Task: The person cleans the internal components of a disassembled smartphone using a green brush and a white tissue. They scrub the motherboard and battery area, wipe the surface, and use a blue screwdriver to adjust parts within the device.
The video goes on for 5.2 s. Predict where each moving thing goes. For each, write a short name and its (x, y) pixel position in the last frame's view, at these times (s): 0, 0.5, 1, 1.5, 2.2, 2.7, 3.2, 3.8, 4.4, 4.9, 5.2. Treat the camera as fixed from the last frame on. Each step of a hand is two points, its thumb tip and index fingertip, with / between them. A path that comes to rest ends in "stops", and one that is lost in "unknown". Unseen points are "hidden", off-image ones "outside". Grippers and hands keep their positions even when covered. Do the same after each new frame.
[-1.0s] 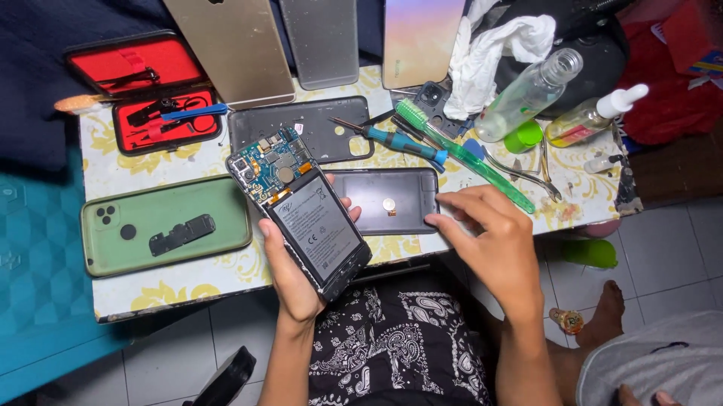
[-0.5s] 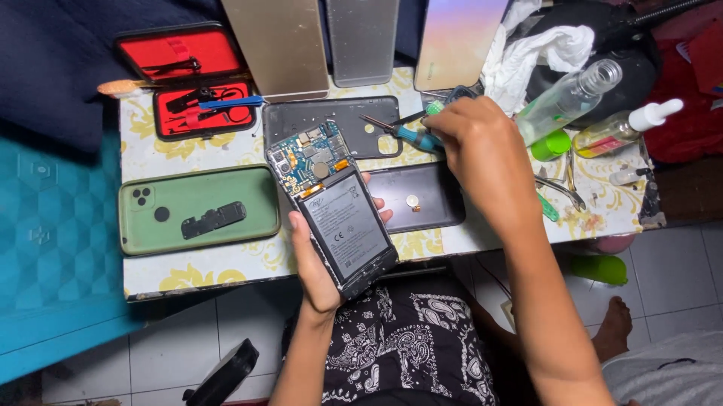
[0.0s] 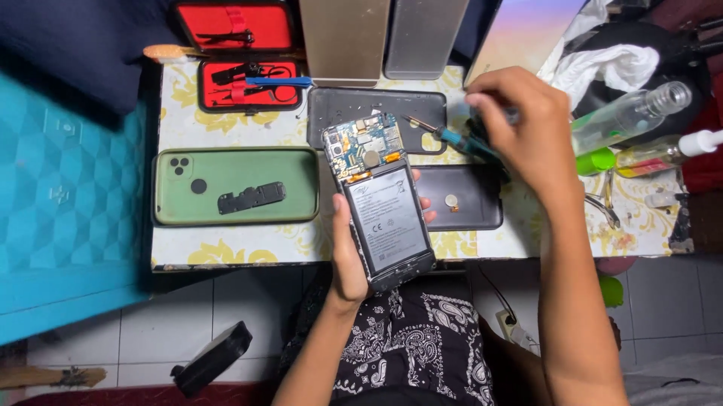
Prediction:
grey phone battery: (389, 220) (383, 215) (386, 214) (388, 215) (389, 211) (383, 219) (389, 221) (400, 232) (390, 235) stops
black tweezers: hidden (396, 269) (397, 276) (406, 282) (417, 279) (520, 244) (440, 267) hidden hidden hidden hidden
left hand: (337, 196)/(403, 170) (331, 191)/(400, 167) (335, 190)/(403, 170) (337, 183)/(409, 171) (345, 192)/(405, 170) (352, 206)/(406, 173) (380, 233)/(393, 173) (345, 218)/(396, 188) (347, 212)/(404, 183) (343, 221)/(380, 205) (341, 218)/(373, 204)
right hand: (481, 93)/(474, 96) (413, 278)/(427, 277) (405, 280)/(414, 280) (409, 284)/(400, 272) (415, 282)/(424, 290) (493, 229)/(482, 225) (399, 270)/(417, 220) (430, 246)/(431, 233) (433, 250)/(428, 247) (433, 254)/(428, 246) (422, 255)/(420, 245)

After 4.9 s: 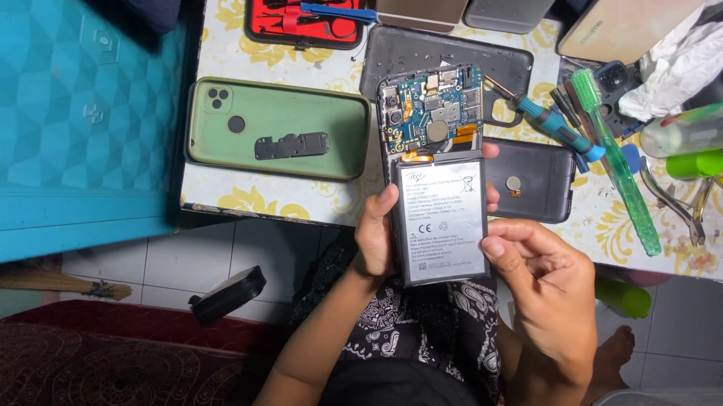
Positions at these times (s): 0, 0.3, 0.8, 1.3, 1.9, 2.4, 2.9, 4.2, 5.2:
opened smartphone frame: (433, 165) (432, 164) (434, 165) (437, 169) (440, 169) (439, 170) (441, 170) (437, 172) (452, 170)
grey phone battery: (443, 220) (439, 217) (438, 211) (440, 213) (445, 214) (444, 216) (447, 217) (465, 212) (485, 198)
blue phone motherboard: (432, 106) (431, 106) (440, 105) (444, 108) (453, 110) (453, 112) (463, 110) (483, 107) (512, 89)
black tweezers: hidden hidden (564, 173) (562, 161) (575, 164) (588, 147) (591, 156) (589, 162) (573, 145)
left hand: (391, 190)/(435, 178) (391, 186)/(428, 176) (394, 175)/(485, 162) (397, 172)/(484, 167) (408, 178)/(488, 167) (406, 179)/(487, 172) (405, 182)/(453, 181) (425, 181)/(443, 149) (451, 160)/(483, 139)
right hand: (491, 244)/(485, 232) (478, 242)/(477, 230) (513, 112)/(505, 97) (495, 126)/(502, 105) (500, 125)/(511, 103) (500, 124)/(505, 104) (508, 125)/(517, 102) (526, 123)/(522, 122) (528, 105)/(548, 102)

